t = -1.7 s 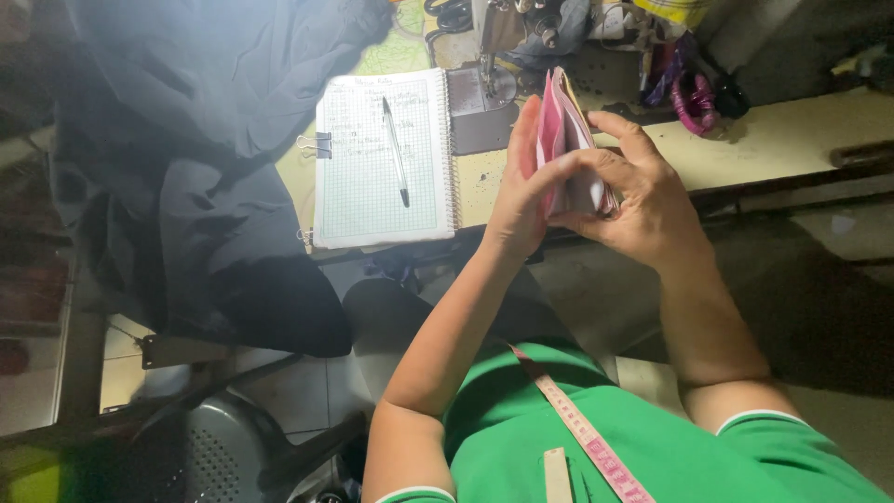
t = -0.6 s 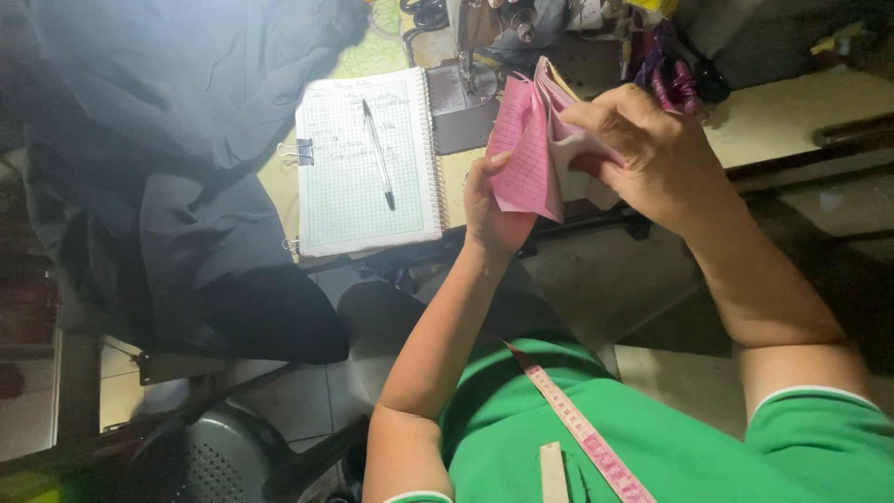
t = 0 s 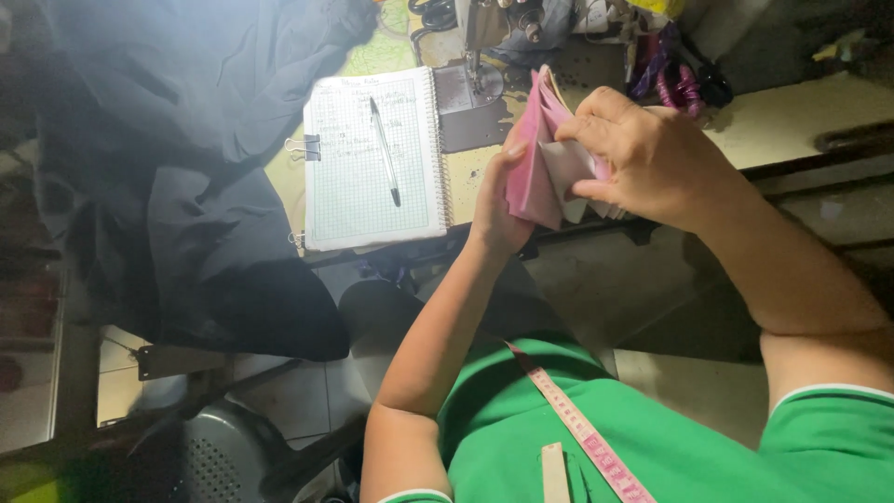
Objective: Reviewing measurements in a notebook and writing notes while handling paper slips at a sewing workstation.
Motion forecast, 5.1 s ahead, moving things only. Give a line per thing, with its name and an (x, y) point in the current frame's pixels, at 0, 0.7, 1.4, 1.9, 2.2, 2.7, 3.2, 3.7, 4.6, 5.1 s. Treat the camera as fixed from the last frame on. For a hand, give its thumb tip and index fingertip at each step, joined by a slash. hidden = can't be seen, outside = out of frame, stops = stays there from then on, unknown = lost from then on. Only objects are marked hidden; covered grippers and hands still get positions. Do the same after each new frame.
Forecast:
pink receipt booklet: (548, 151) (537, 145) (577, 160) (576, 182) (537, 165) (529, 157) (521, 136) (524, 138) stops
white paper slip: hidden hidden (539, 212) (543, 242) (513, 224) (517, 210) (521, 186) (513, 186) (525, 164) (528, 137)
left hand: (527, 150)/(542, 111) (542, 133)/(549, 108) (534, 189)/(551, 163) (540, 207)/(552, 178) (516, 181)/(511, 147) (500, 180)/(492, 114) (491, 157)/(495, 148) (475, 206)/(482, 176) (495, 169)/(495, 170) (483, 143)/(493, 144)
right hand: (581, 194)/(563, 137) (582, 151)/(548, 96) (654, 60)/(695, 54) (617, 104)/(568, 78) (575, 75)/(550, 54) (545, 72)/(529, 42) unknown

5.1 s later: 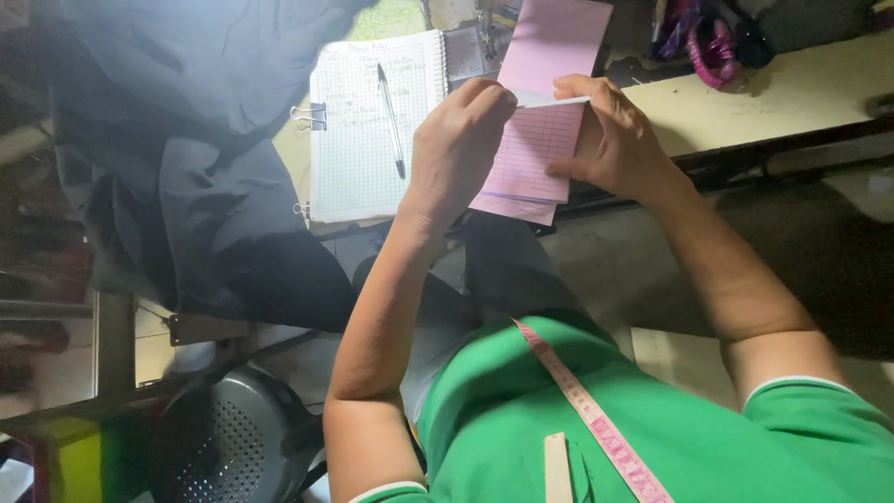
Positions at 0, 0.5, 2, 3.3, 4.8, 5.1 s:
white paper slip: (542, 103) (527, 137) (546, 101) (560, 79) (562, 62) (560, 65)
left hand: (493, 110)/(503, 112) (485, 157)/(487, 161) (497, 88)/(507, 104) (504, 69)/(503, 86) (507, 53)/(514, 52) (505, 46)/(509, 53)
right hand: (546, 171)/(566, 91) (561, 153)/(547, 116) (550, 174)/(546, 85) (554, 173)/(544, 127) (545, 120)/(557, 126) (530, 214)/(521, 157)

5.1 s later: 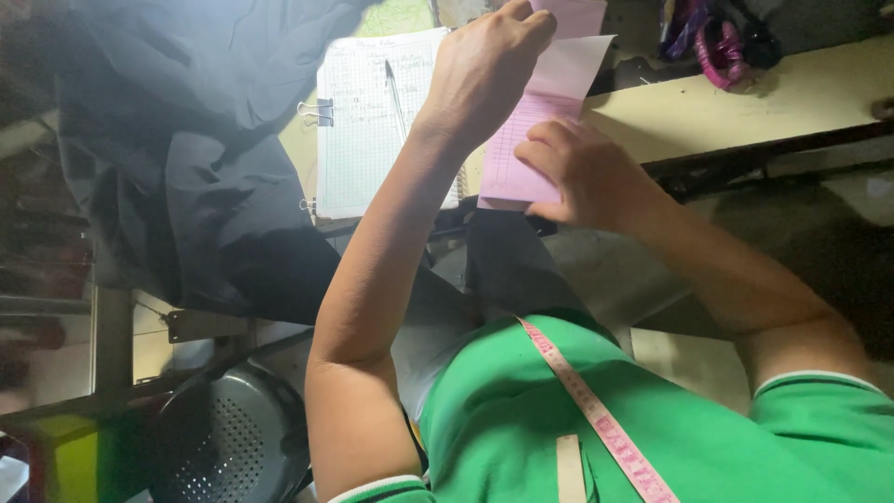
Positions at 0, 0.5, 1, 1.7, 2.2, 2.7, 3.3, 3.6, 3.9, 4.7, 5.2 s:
white paper slip: (570, 67) (570, 67) (537, 142) (539, 140) (537, 141) (539, 144) (541, 149) (542, 151) (538, 156) (551, 150) (574, 145)
left hand: (515, 48)/(519, 54) (522, 48)/(519, 58) (505, 179)/(514, 180) (508, 180)/(516, 176) (505, 177)/(514, 175) (491, 167)/(502, 131) (495, 171)/(509, 144) (501, 170)/(515, 153) (513, 171)/(509, 176) (535, 154)/(535, 151) (558, 154)/(567, 158)
right hand: (536, 215)/(528, 158) (539, 180)/(530, 156) (608, 99)/(595, 95) (559, 63)/(561, 45) (560, 88)/(616, 3) (554, 170)/(556, 161) (561, 157)/(562, 153) (582, 118)/(592, 114) (602, 93)/(635, 122) (517, 100)/(521, 102) (521, 122)/(535, 116)

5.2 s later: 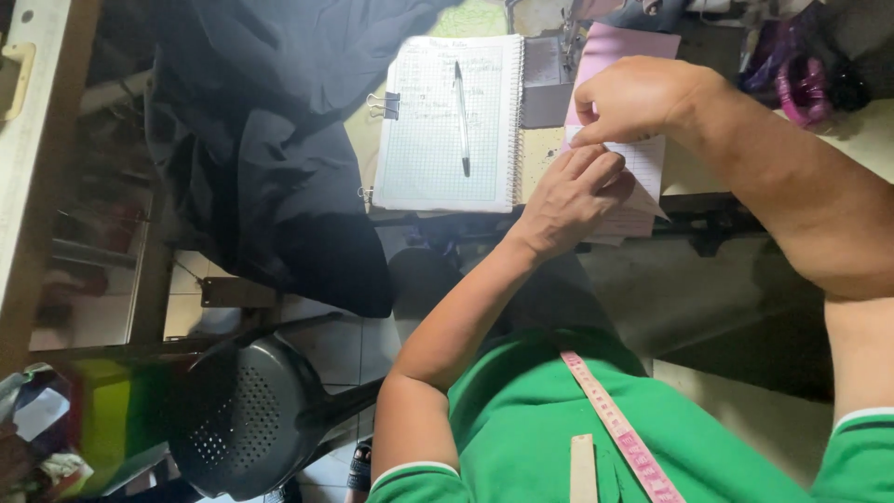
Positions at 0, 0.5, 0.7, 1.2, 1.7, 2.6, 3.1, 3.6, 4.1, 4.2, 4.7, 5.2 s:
pink receipt booklet: (617, 137) (616, 134) (622, 131) (621, 133) (623, 131) (657, 123) (661, 126) (649, 122) (646, 123) (646, 121) (644, 124) (683, 82)
white paper slip: (636, 165) (653, 156) (646, 163) (650, 175) (646, 150) (638, 98) (682, 111) (683, 106) (709, 122) (713, 120) (742, 112) (845, 99)
left hand: (618, 173)/(628, 177) (641, 183)/(655, 184) (595, 181)/(613, 166) (589, 171)/(594, 170) (596, 170)/(583, 173) (636, 121)/(626, 125) (638, 113)/(629, 121) (620, 101)/(609, 119) (616, 102)/(608, 118) (615, 102)/(609, 117) (612, 101)/(605, 114) (638, 66)/(637, 62)
right hand: (584, 137)/(598, 132) (595, 127)/(592, 129) (595, 124)/(593, 129) (575, 136)/(595, 132) (586, 112)/(597, 118) (644, 88)/(651, 99) (661, 129)/(674, 105) (668, 93)/(662, 89) (695, 139)/(705, 108) (705, 133)/(709, 104) (737, 140)/(738, 100) (856, 120)/outside

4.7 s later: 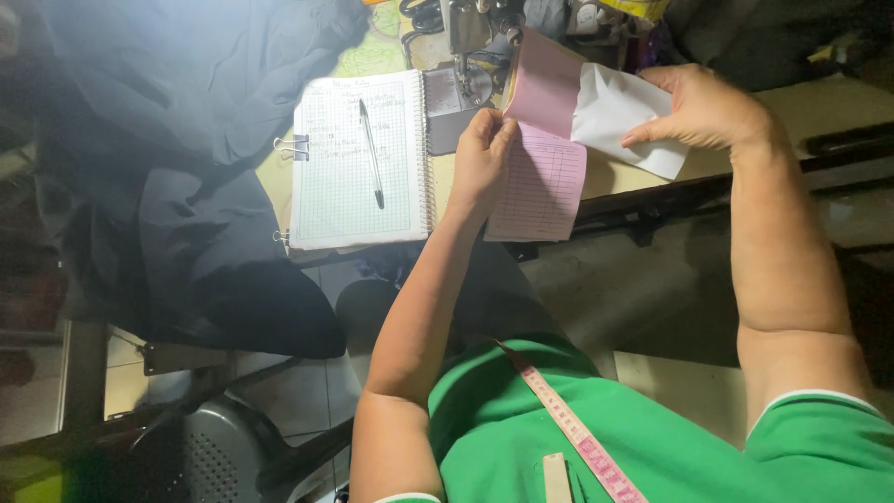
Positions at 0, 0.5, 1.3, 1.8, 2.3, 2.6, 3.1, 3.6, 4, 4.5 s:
pink receipt booklet: (541, 140) (573, 97) (546, 125) stops
white paper slip: (626, 119) (705, 100) (424, 172) (363, 189) (357, 214) (352, 216) (389, 209) (373, 183) (366, 189) (369, 194)
clear ballpoint pen with black cap: (372, 154) (372, 154) (370, 139) (234, 163) (229, 211) (233, 190) (295, 188) (228, 183) (246, 159) (253, 163)
spiral graph-paper notebook with binder clips: (359, 161) (359, 161) (359, 161) (359, 161) (359, 161) (359, 161) (387, 151) (375, 132) stops
left hand: (510, 121)/(507, 134) (532, 86)/(532, 82) (364, 169)/(354, 169) (253, 193)/(230, 149) (261, 208)/(245, 176) (256, 194)/(268, 171) (324, 196)/(325, 161) (260, 162)/(258, 153) (263, 132)/(287, 144) (304, 155)/(292, 159)
right hand: (627, 145)/(621, 109) (717, 117)/(742, 68) (468, 192)/(443, 186) (340, 264)/(341, 214) (372, 292)/(353, 222) (396, 258)/(348, 211) (430, 258)/(393, 201) (405, 229)/(383, 179) (394, 237)/(378, 182) (363, 226)/(354, 166)

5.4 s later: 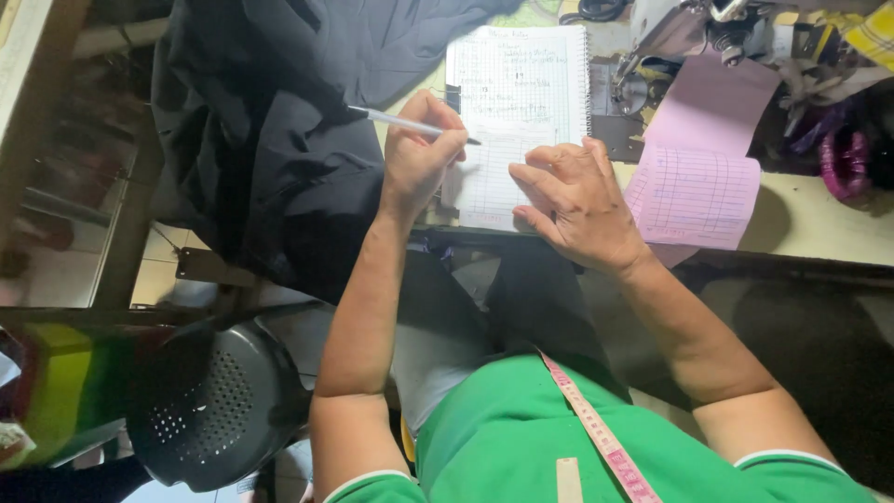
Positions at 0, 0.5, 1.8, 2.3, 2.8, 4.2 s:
clear ballpoint pen with black cap: (412, 126) (415, 117) (417, 125) (424, 128) (430, 128) (453, 133)

